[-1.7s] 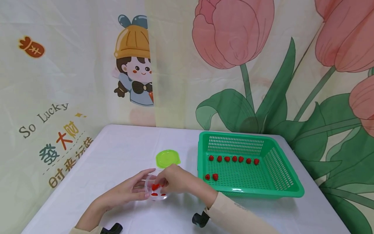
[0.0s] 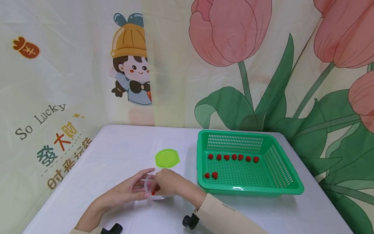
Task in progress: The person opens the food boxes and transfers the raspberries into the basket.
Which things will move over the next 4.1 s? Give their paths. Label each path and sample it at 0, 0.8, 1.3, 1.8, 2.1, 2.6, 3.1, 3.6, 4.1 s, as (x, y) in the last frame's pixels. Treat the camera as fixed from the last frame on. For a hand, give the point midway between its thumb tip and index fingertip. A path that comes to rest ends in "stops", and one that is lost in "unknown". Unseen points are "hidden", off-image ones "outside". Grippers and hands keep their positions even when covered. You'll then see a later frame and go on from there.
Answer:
red raspberry: (154, 192) (157, 186) (180, 173) (208, 161) (219, 162) (224, 167) (224, 170) (224, 174) (224, 176)
right hand: (145, 191) (149, 185) (170, 174) (198, 162) (209, 163) (214, 167) (213, 171) (213, 174) (213, 174)

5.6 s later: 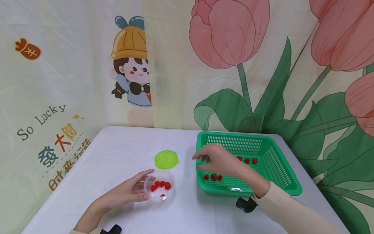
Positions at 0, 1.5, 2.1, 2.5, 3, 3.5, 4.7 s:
red raspberry: (162, 196) (162, 196) (162, 196) (162, 196) (162, 193) (161, 193) (221, 164)
right hand: (186, 163) (152, 185) (150, 191) (151, 194) (152, 196) (152, 193) (210, 165)

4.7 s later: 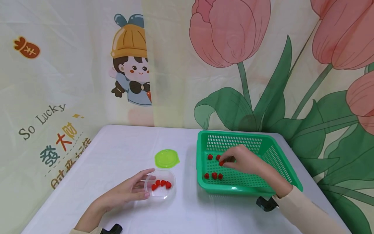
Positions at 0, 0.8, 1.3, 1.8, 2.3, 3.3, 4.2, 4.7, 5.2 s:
red raspberry: (221, 163) (228, 174) (228, 176) stops
right hand: (211, 164) (217, 173) (217, 174) (217, 175) (217, 175) (203, 163) (163, 170) (155, 177) (151, 182)

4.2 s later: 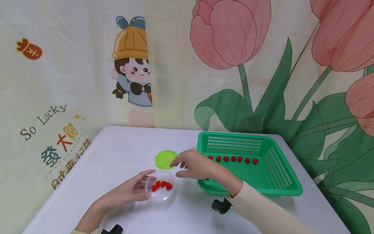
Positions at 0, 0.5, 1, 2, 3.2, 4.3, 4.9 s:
red raspberry: (154, 188) (154, 188) (154, 188) (154, 188) (155, 193) (158, 189) (186, 173)
right hand: (164, 171) (156, 178) (152, 183) (146, 189) (145, 191) (151, 188) (178, 173)

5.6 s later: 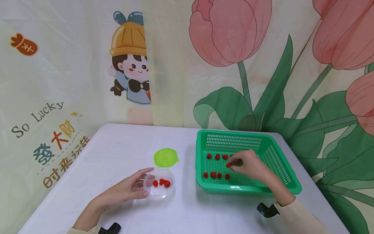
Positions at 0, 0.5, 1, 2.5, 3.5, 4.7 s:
red raspberry: (229, 165) (234, 170) (234, 174) (234, 178) stops
right hand: (219, 166) (223, 169) (224, 173) (221, 168) (171, 169) (155, 181)

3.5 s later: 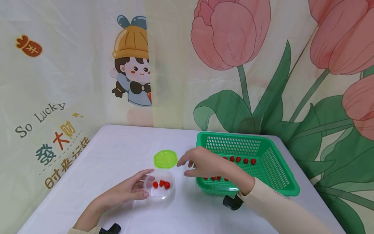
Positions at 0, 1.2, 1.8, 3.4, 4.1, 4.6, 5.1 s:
right hand: (172, 170) (155, 182) (155, 185) unknown

